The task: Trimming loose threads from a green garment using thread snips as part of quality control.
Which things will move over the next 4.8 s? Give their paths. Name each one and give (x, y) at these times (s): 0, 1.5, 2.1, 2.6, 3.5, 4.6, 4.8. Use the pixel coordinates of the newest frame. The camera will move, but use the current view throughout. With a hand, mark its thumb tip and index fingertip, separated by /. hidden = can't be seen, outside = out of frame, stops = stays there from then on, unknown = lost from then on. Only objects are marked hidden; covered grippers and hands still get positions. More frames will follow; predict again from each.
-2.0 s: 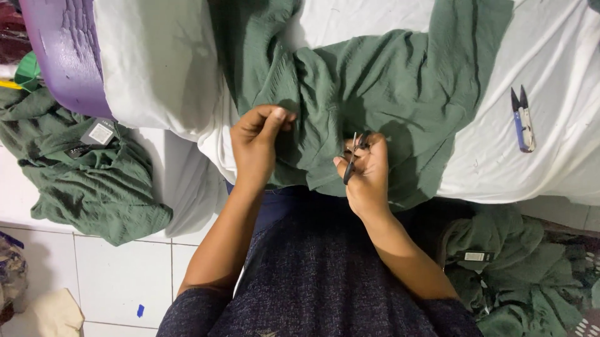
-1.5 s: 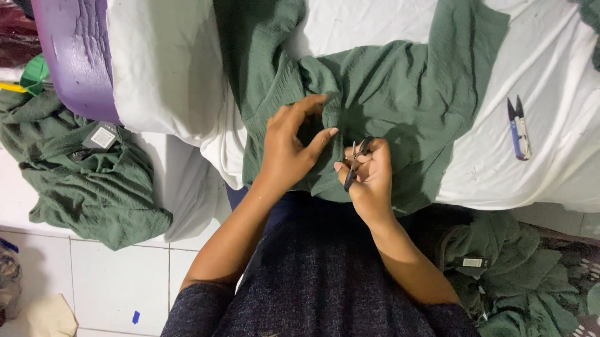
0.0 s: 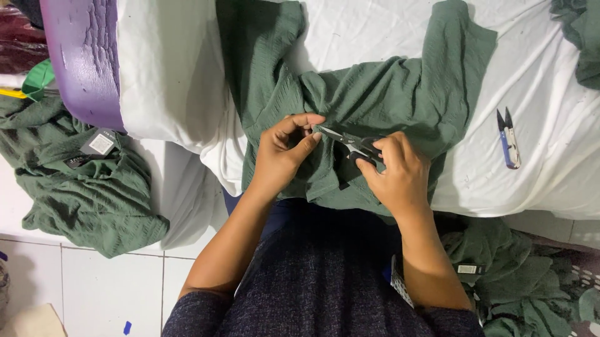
green shirt: (354, 126) (352, 123) (352, 111) (353, 118) (358, 115) (359, 118) (358, 119)
black-handled scissors: (351, 143) (355, 134) (362, 130) (352, 142) (344, 132) (356, 141) (369, 146)
left hand: (318, 136)/(319, 118) (315, 139)/(317, 121) (312, 138)/(316, 120) (310, 136)/(312, 119) (315, 127)/(312, 115) (322, 150)/(318, 128) (322, 151)/(317, 131)
right hand: (362, 157)/(378, 148) (369, 135)/(384, 134) (364, 147)/(386, 132) (354, 158)/(369, 144) (328, 149)/(348, 139) (336, 145)/(358, 140) (348, 152)/(369, 151)

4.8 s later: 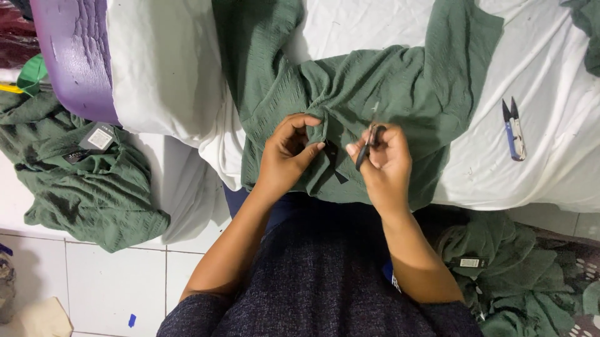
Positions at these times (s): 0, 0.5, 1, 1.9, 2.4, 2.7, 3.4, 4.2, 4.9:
black-handled scissors: (370, 138) (354, 162) (351, 158) (365, 153) (366, 116) (347, 136) (371, 130) (373, 127) (351, 141)
left hand: (322, 143)/(316, 123) (323, 140)/(318, 117) (324, 141)/(319, 118) (323, 144)/(318, 119) (318, 145)/(309, 113) (311, 141)/(311, 110) (298, 144)/(302, 139) (322, 212)/(304, 208) (317, 116)/(320, 111)
right hand: (348, 144)/(370, 143) (359, 179)/(378, 169) (356, 172)/(374, 164) (354, 164)/(376, 161) (348, 121)/(368, 116) (332, 145)/(356, 135) (350, 146)/(370, 134) (349, 143)/(371, 133) (333, 154)/(358, 141)

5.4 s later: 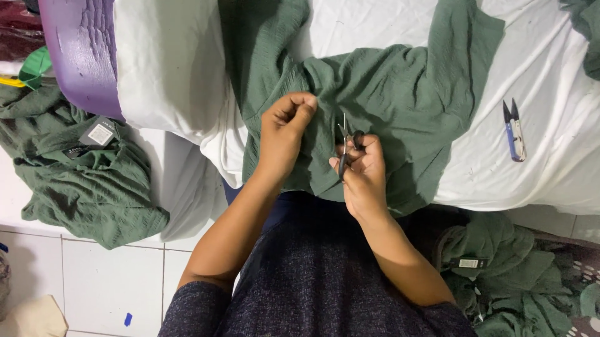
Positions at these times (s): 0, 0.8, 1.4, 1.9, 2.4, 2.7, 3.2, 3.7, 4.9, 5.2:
black-handled scissors: (346, 141) (365, 150) (342, 180) (387, 164) (405, 121) (406, 115) (417, 111) (387, 152) (410, 192) (392, 189)
left hand: (310, 100)/(318, 100) (293, 114)/(291, 112) (306, 144)/(324, 146) (297, 119)/(295, 124) (293, 97)/(289, 104) (292, 98)/(289, 96) (305, 131)/(309, 104) (363, 165)/(364, 121) (361, 166)/(353, 164) (348, 166)/(351, 170)
right hand: (329, 157)/(354, 142) (335, 166)/(368, 142) (341, 175)/(350, 168) (371, 162)/(387, 153) (396, 119)/(421, 108) (398, 116)/(423, 105) (396, 115)/(423, 105) (365, 156)/(383, 132) (388, 182)/(418, 176) (370, 183)/(394, 181)

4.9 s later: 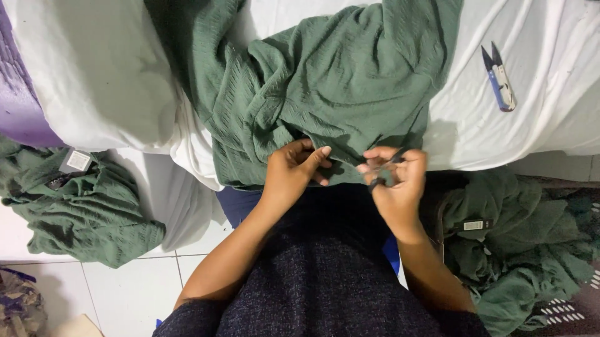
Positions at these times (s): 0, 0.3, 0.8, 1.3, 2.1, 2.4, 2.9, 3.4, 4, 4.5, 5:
green shirt: (328, 94) (327, 95) (331, 99) (325, 94) (325, 92) (325, 94) (327, 86) (325, 95) (320, 99) (317, 91) (314, 90)
black-handled scissors: (382, 168) (364, 168) (388, 183) (389, 174) (391, 139) (387, 143) (348, 108) (421, 130) (353, 140) (302, 123) (302, 118)
left hand: (327, 150)/(322, 149) (316, 152)/(320, 156) (313, 148)/(320, 145) (331, 156)/(318, 129) (294, 148)/(294, 128) (266, 151)/(267, 140) (289, 127)/(266, 98) (271, 110)/(272, 107) (266, 127)/(267, 130) (267, 131)/(272, 130) (277, 125)/(269, 122)
right hand: (360, 162)/(388, 151) (341, 166)/(364, 160) (359, 186)/(391, 166) (361, 189)/(398, 144) (376, 144)/(405, 135) (375, 148)/(402, 140) (335, 110)/(352, 95) (380, 128)/(405, 116) (347, 144)/(364, 131) (295, 127)/(305, 115) (298, 124)/(313, 110)

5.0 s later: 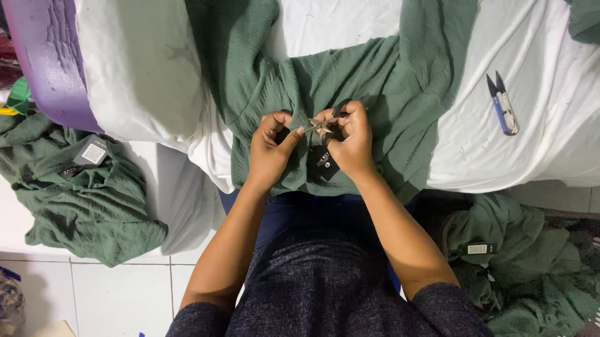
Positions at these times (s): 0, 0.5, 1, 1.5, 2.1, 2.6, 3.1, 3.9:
green shirt: (337, 98) (337, 102) (335, 102) (334, 101) (334, 103) (329, 91) (328, 104) (346, 109)
black-handled scissors: (323, 124) (312, 136) (321, 136) (326, 129) (308, 95) (334, 114) (367, 119) (462, 127)
left hand: (300, 128)/(293, 125) (302, 125)/(290, 118) (300, 123)/(289, 117) (293, 123)/(292, 114) (295, 120)/(294, 116) (280, 114)/(284, 118) (276, 120)/(281, 122) (291, 110)/(283, 109)
right hand: (319, 129)/(336, 116) (312, 124)/(320, 120) (319, 123)/(327, 120) (317, 124)/(332, 115) (319, 101)/(332, 88) (318, 111)/(333, 102) (344, 110)/(370, 114) (444, 124)/(467, 128)

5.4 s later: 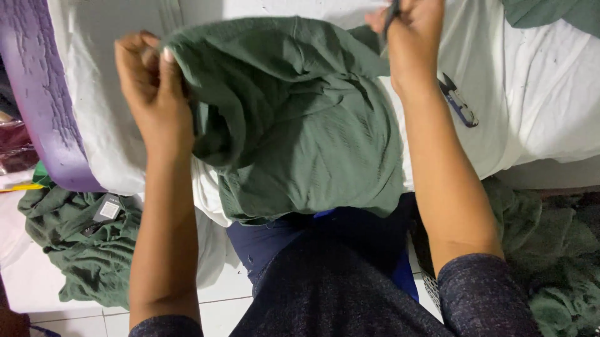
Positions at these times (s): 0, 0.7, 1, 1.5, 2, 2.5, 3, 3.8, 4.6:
green shirt: (295, 117) (289, 94) (282, 143) stops
black-handled scissors: (391, 17) outside (411, 156) (383, 147) (295, 180) (334, 203) (373, 113) (375, 164) (406, 158)
left hand: (166, 47)/(160, 49) (128, 54)/(97, 19) (190, 169)/(195, 157) (266, 173)/(260, 154) (273, 179)/(261, 158) (285, 190)/(269, 164) (265, 186)/(266, 184) (298, 162)/(291, 145) (292, 229)/(286, 232)
right hand: (383, 26)/(383, 23) outside (392, 171)/(402, 152) (379, 148)/(392, 138) (291, 177)/(297, 164) (327, 202)/(339, 192) (360, 116)/(382, 103) (376, 165)/(387, 160) (384, 150)/(405, 148)

